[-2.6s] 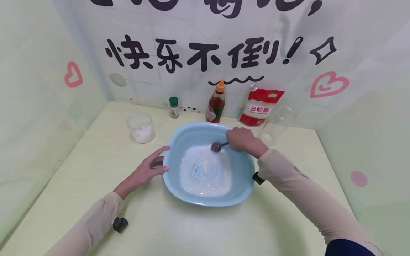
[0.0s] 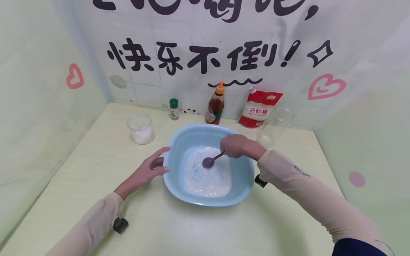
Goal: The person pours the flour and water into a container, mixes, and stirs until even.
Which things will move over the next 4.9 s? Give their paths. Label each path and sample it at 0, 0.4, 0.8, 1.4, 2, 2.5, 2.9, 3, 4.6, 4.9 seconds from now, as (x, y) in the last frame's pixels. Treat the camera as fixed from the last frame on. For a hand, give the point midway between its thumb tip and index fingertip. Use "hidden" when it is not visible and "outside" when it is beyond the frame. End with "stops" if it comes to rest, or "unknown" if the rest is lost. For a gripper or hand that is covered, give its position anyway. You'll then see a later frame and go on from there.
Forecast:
dark brown spoon: (215, 158) (212, 179) (223, 162) (216, 180) (201, 166) (218, 178) (227, 148) (224, 148) (223, 181) (235, 152)
right hand: (224, 157) (221, 173) (232, 158) (225, 173) (211, 162) (227, 171) (234, 148) (232, 148) (231, 173) (238, 151)

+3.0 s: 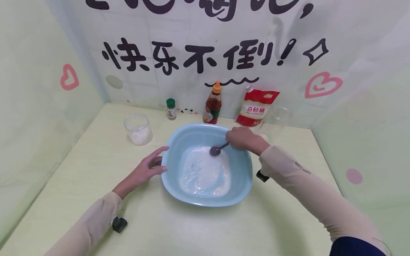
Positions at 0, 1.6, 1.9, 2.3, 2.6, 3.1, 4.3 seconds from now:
dark brown spoon: (222, 147) (220, 181) (232, 152) (202, 159) (209, 180) (224, 152) (209, 147)
right hand: (230, 147) (228, 173) (235, 150) (212, 158) (218, 173) (233, 150) (218, 148)

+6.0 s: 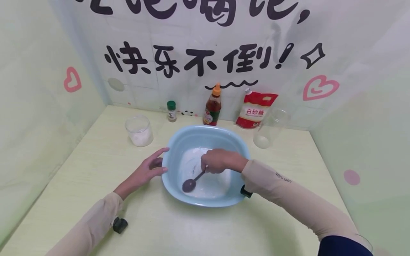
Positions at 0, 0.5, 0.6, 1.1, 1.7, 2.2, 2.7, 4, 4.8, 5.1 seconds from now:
dark brown spoon: (197, 178) (223, 154) (226, 151) (206, 176) (226, 148) (201, 162) (230, 159) (216, 148) (228, 155) (212, 146)

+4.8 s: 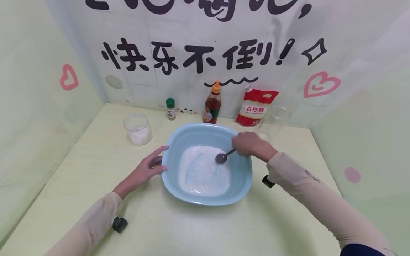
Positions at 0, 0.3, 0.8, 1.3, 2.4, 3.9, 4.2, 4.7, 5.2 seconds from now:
dark brown spoon: (227, 154) (212, 145) (205, 179) (226, 149) (228, 156) (228, 157) (215, 149) (205, 180) (227, 152)
right hand: (235, 153) (221, 147) (216, 174) (235, 148) (236, 154) (236, 153) (224, 149) (217, 175) (234, 149)

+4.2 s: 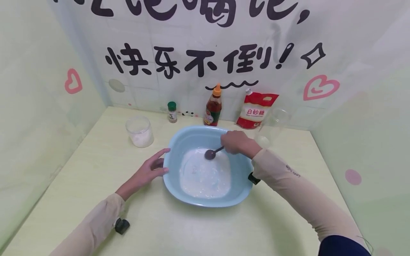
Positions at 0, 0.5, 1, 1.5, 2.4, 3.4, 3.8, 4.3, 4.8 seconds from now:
dark brown spoon: (217, 151) (206, 181) (228, 153) (196, 164) (224, 147) (214, 148) (209, 148) (196, 179) (226, 157)
right hand: (225, 151) (218, 176) (235, 150) (207, 164) (227, 150) unknown

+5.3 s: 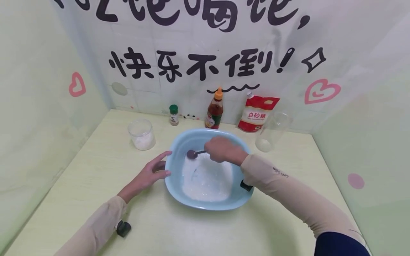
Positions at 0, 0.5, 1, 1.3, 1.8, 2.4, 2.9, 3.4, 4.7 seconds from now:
dark brown spoon: (199, 152) (203, 185) (234, 153) (211, 153) (206, 185) (218, 156) (205, 184) (235, 159) (236, 164)
right hand: (209, 157) (216, 181) (240, 155) (219, 157) (219, 181) (230, 158) (219, 179) (240, 156) (241, 162)

